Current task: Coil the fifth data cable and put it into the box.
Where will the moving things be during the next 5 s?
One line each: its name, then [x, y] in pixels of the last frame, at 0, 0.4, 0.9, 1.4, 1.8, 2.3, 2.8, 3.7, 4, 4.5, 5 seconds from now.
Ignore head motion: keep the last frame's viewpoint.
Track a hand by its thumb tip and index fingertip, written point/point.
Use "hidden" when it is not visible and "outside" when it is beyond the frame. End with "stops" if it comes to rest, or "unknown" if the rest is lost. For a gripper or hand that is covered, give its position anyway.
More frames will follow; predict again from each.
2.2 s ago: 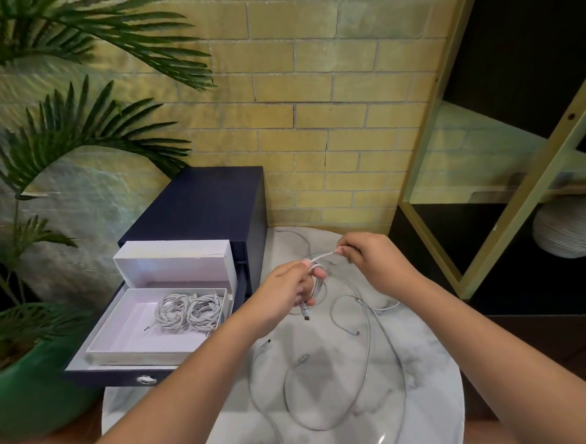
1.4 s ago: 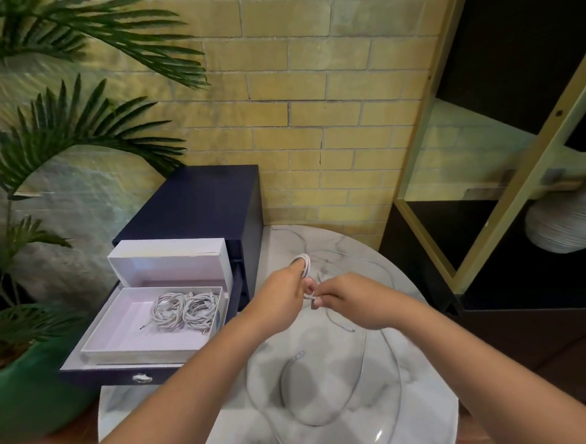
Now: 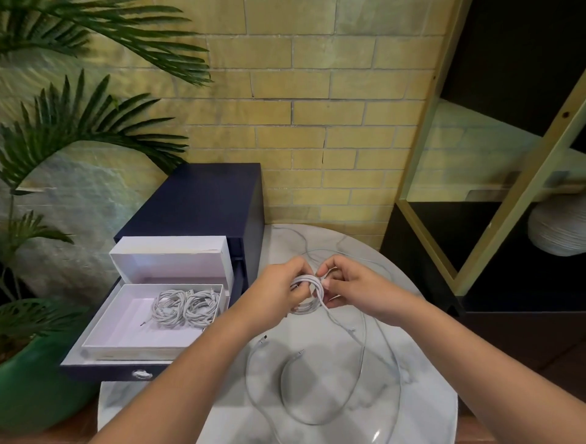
white data cable: [311, 291] [316, 296] [321, 295] [320, 296] [318, 293] [322, 306] [318, 313] [304, 290] [302, 293] [312, 292] [321, 299]
left hand: [311, 283]/[313, 283] [308, 283]/[316, 283] [313, 285]/[319, 287] [324, 284]/[322, 288] [322, 279]/[321, 284] [324, 296]/[323, 298] [322, 301]/[321, 305] [298, 279]/[311, 272] [304, 269]/[311, 267] [311, 269]/[320, 270] [323, 271]/[323, 275]
right hand: [320, 280]/[315, 278] [319, 284]/[313, 270] [326, 286]/[321, 269] [325, 274]/[320, 266] [326, 275]/[322, 266] [331, 274]/[327, 269] [343, 268]/[330, 272] [323, 294]/[319, 289] [309, 304]/[308, 293] [309, 295]/[320, 273] [323, 288]/[325, 270]

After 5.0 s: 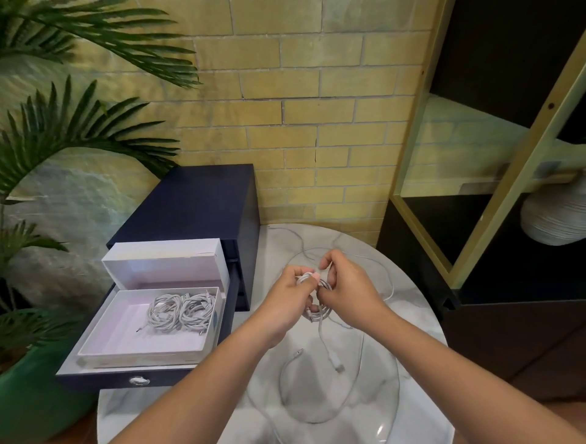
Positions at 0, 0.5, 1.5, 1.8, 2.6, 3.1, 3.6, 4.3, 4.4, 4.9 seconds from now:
white data cable: [316, 298] [313, 302] [310, 300] [307, 302] [298, 289] [300, 288] [310, 294] [319, 299] [317, 300] [310, 293]
left hand: [317, 270]/[318, 274] [312, 279]/[312, 284] [314, 273]/[311, 278] [312, 275]/[308, 281] [291, 265]/[291, 276] [289, 263]/[295, 272] [302, 276]/[308, 284] [318, 304]/[318, 291] [311, 298]/[314, 287] [305, 288]/[305, 283]
right hand: [318, 287]/[320, 269] [331, 293]/[316, 271] [330, 277]/[319, 276] [333, 276]/[322, 275] [310, 293]/[315, 289] [303, 286]/[309, 284] [312, 296]/[315, 276] [326, 293]/[320, 285] [324, 293]/[319, 286] [318, 300]/[306, 292]

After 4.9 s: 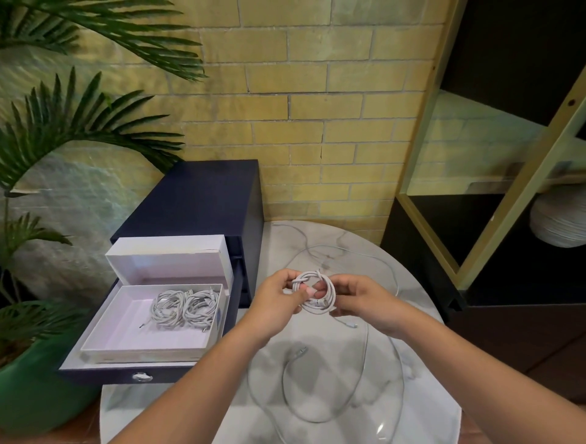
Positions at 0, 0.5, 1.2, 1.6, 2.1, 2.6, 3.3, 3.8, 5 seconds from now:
left hand: [311, 287]/[311, 282] [312, 282]/[314, 286] [302, 269]/[298, 286] [302, 265]/[304, 282] [305, 265]/[307, 283] [307, 268]/[317, 287] [312, 261]/[326, 285] [312, 272]/[324, 291] [311, 277]/[299, 297]
right hand: [324, 299]/[312, 291] [337, 288]/[318, 285] [322, 308]/[314, 281] [314, 307]/[306, 272] [312, 314]/[305, 273] [310, 315]/[301, 274] [308, 318]/[308, 277] [307, 315]/[305, 283] [331, 304]/[323, 288]

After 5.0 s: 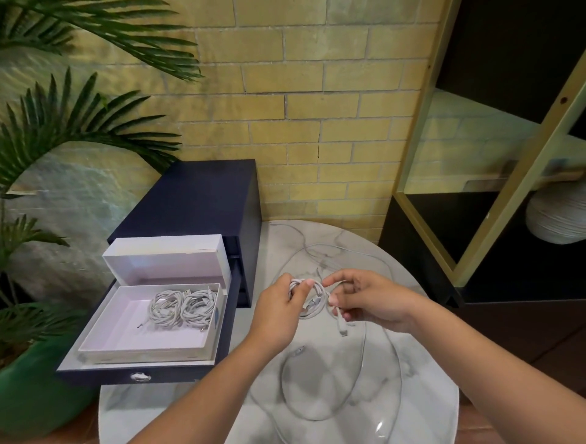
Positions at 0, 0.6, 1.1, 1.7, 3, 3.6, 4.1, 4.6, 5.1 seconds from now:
white data cable: [311, 298] [320, 296] [319, 293] [316, 296] [312, 297] [333, 279] [339, 284] [275, 285] [170, 286]
left hand: [308, 275]/[296, 296] [317, 281]/[322, 291] [325, 302]/[318, 295] [323, 292]/[309, 293] [313, 294]/[304, 295] [329, 275]/[335, 276] [335, 281]/[344, 271] [259, 279]/[268, 269] [148, 280]/[147, 276]
right hand: [328, 302]/[320, 286] [322, 287]/[320, 281] [328, 291]/[323, 283] [324, 293]/[318, 282] [323, 294]/[311, 279] [349, 293]/[341, 279] [346, 283]/[342, 272] [277, 286]/[279, 280] [199, 309]/[209, 284]

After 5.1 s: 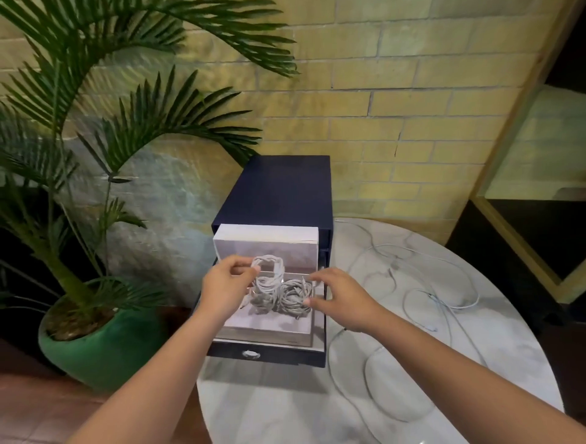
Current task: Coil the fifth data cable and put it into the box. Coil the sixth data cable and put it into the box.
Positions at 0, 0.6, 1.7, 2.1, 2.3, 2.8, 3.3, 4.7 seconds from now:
white data cable: [267, 273] [227, 289] [238, 295] [238, 296] [239, 296] [226, 296] stops
white data cable: [449, 331] [449, 331] [449, 331] [449, 331] [449, 331] [449, 331] [449, 331] [426, 349]
left hand: [256, 265]/[255, 262] [222, 280]/[216, 273] [222, 295]/[230, 285] [220, 295]/[233, 281] [224, 289]/[233, 280] [285, 275]/[281, 281] [373, 305]/[367, 309] [432, 338]/[420, 340]
right hand: [302, 298]/[306, 274] [298, 316]/[300, 283] [299, 318]/[298, 292] [299, 316]/[298, 296] [298, 317]/[297, 297] [325, 305]/[323, 283] [401, 371]/[395, 356] [453, 353]/[451, 358]

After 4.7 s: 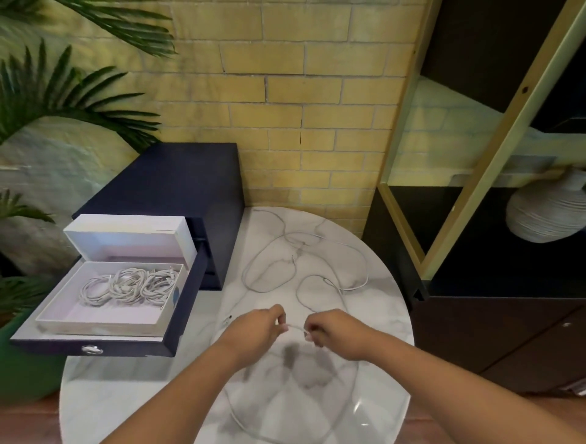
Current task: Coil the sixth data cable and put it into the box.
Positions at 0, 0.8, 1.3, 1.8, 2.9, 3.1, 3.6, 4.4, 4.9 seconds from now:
white data cable: [299, 330] [338, 218] [312, 246] [313, 259] [306, 263] [300, 263] [306, 254] [309, 221] [292, 240]
left hand: [289, 319]/[280, 322] [311, 206]/[336, 207] [324, 211]/[336, 206] [300, 256]/[294, 277] [299, 222]/[322, 223] [304, 226]/[316, 212] [308, 256]/[308, 255] [299, 222]/[315, 247] [296, 215]/[306, 204]
right hand: [306, 332]/[308, 336] [344, 245]/[341, 246] [308, 288]/[315, 293] [330, 252]/[332, 257] [312, 261]/[311, 278] [295, 281]/[290, 296] [322, 247]/[332, 258] [336, 203]/[334, 209] [293, 288]/[287, 302]

